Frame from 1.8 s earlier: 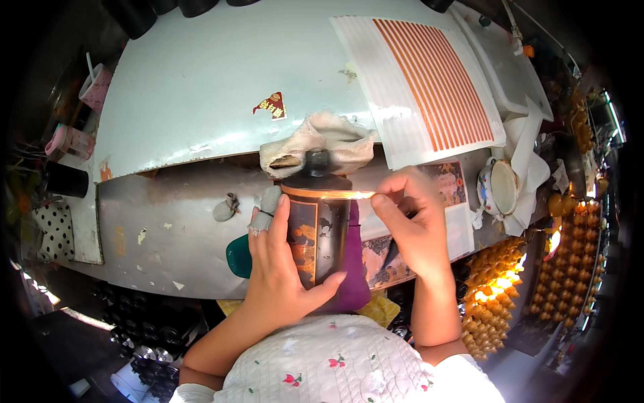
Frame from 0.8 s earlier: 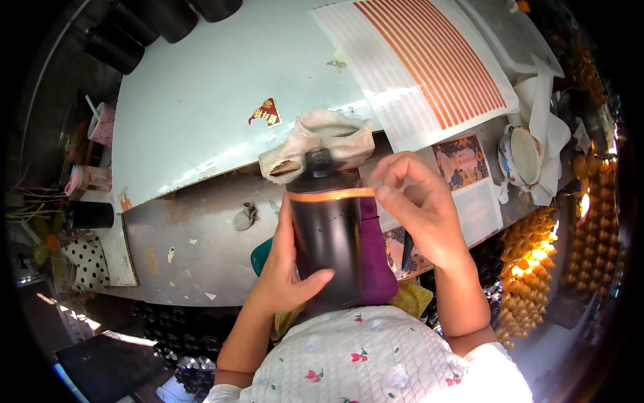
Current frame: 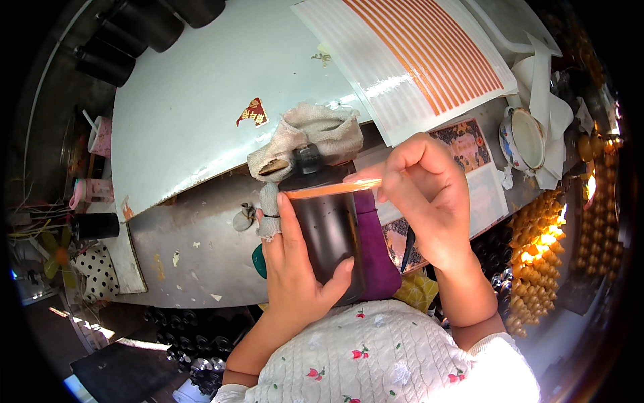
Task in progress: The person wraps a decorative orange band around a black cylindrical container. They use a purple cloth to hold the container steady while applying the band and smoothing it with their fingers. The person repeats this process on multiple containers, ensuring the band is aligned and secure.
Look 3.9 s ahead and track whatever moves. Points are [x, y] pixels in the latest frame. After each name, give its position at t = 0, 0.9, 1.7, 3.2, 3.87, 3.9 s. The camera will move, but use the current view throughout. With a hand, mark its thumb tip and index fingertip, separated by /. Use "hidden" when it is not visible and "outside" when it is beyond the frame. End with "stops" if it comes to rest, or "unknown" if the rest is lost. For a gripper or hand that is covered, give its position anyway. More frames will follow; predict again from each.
orange decorative band: [327, 189] [317, 191] [314, 192] [323, 188] [313, 191] [310, 191]
dark blue scraper: [409, 250] [386, 244] [390, 244] hidden hidden hidden
left hand: [349, 263]/[281, 202] [338, 263]/[271, 200] [352, 257]/[342, 202] [343, 261]/[326, 204] [331, 265]/[274, 191] [333, 265]/[270, 191]
right hand: [388, 174]/[393, 180] [356, 183]/[362, 182] [356, 186]/[360, 181] [348, 181]/[352, 182] [351, 213]/[346, 183] [346, 219]/[337, 186]

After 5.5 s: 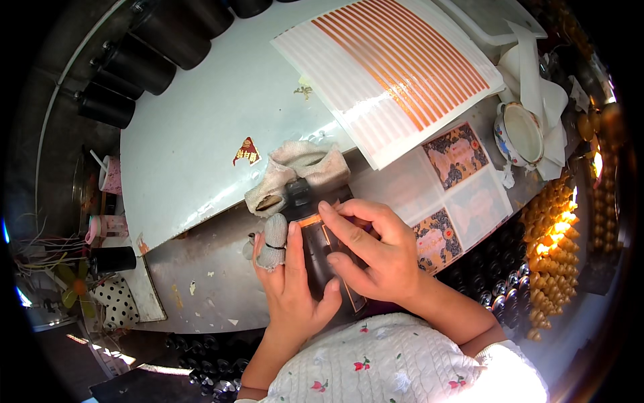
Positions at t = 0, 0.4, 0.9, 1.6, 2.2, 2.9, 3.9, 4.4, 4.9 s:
orange decorative band: [310, 220] [305, 222] [310, 219] [306, 221] [308, 220] [311, 215] [300, 211] [307, 215] [305, 216]
dark blue scraper: hidden hidden hidden hidden hidden [425, 221] [339, 212] [358, 210] [355, 210]
left hand: [337, 280]/[292, 230] [335, 281]/[293, 232] [335, 276]/[299, 225] [336, 274]/[310, 223] [325, 276]/[284, 224] [340, 271]/[357, 225] [355, 299]/[352, 278] [353, 300]/[325, 271] [349, 306]/[310, 272]
right hand: [335, 253]/[326, 210] [333, 256]/[316, 221] [336, 257]/[329, 212] [338, 251]/[329, 208] [338, 256]/[326, 218] [444, 192]/[428, 180] [332, 218]/[335, 190] [350, 210]/[352, 182] [351, 206]/[354, 179]

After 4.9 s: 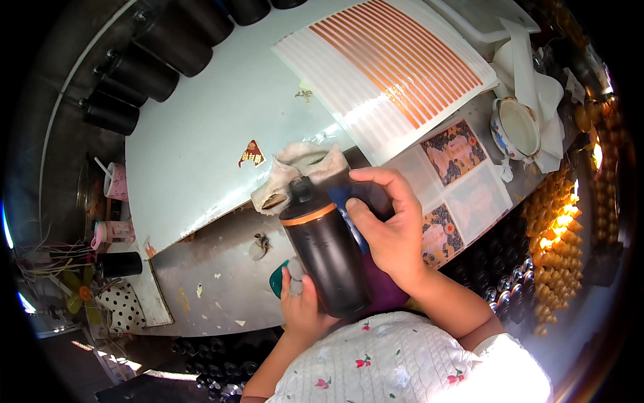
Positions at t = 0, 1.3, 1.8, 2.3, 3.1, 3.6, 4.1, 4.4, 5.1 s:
black bottle with decorated label: [326, 252] [329, 248] [324, 246] [323, 239] [330, 239] [333, 253] stops
orange decorative band: [309, 216] [317, 212] [309, 206] [305, 192] [315, 190] [308, 192] stops
orange decorative band: [367, 74] [367, 74] [367, 74] [367, 74] [422, 122] [459, 312] [377, 326] [374, 300] [379, 291]
dark blue scraper: [356, 207] [369, 217] [366, 222] [421, 198] [457, 216] [485, 350] [452, 327] [443, 298] [456, 279]
left hand: [354, 303]/[315, 269] [338, 271]/[302, 224] [366, 303]/[345, 259] [344, 289]/[295, 256] [354, 288]/[296, 254] [380, 323]/[312, 263] [340, 339]/[333, 339] [325, 313]/[324, 313] [333, 298]/[329, 299]
right hand: [352, 203]/[354, 177] [367, 207]/[369, 184] [377, 243]/[360, 219] [425, 163]/[410, 113] [472, 167]/[478, 167] [491, 313]/[496, 307] [444, 295]/[445, 294] [441, 263]/[441, 264] [460, 243]/[459, 248]

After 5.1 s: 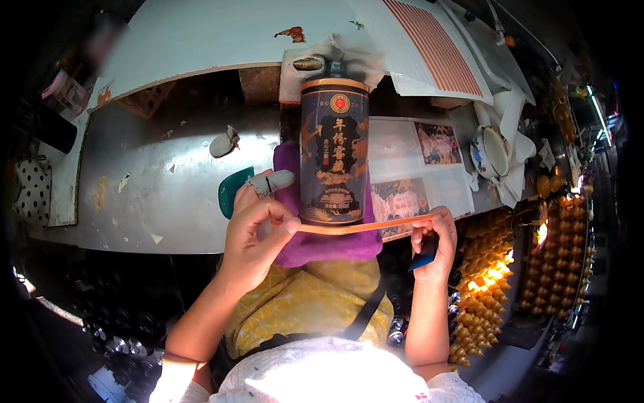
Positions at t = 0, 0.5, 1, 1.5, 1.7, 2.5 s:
orange decorative band: [360, 228] [359, 229] [371, 228] [376, 227] [385, 233] [381, 224]
dark blue scraper: [425, 253] [428, 252] [429, 249] [434, 249] [450, 264] [441, 253]
left hand: [299, 226]/[290, 228] [298, 223]/[291, 221] [344, 290]/[340, 261] [349, 281]/[308, 224] [348, 278]/[309, 222] [352, 286]/[303, 228]
right hand: [437, 214]/[433, 220] [439, 216]/[434, 226] [445, 212]/[439, 220] [452, 213]/[444, 223] [477, 229]/[469, 236] [463, 217]/[450, 220]

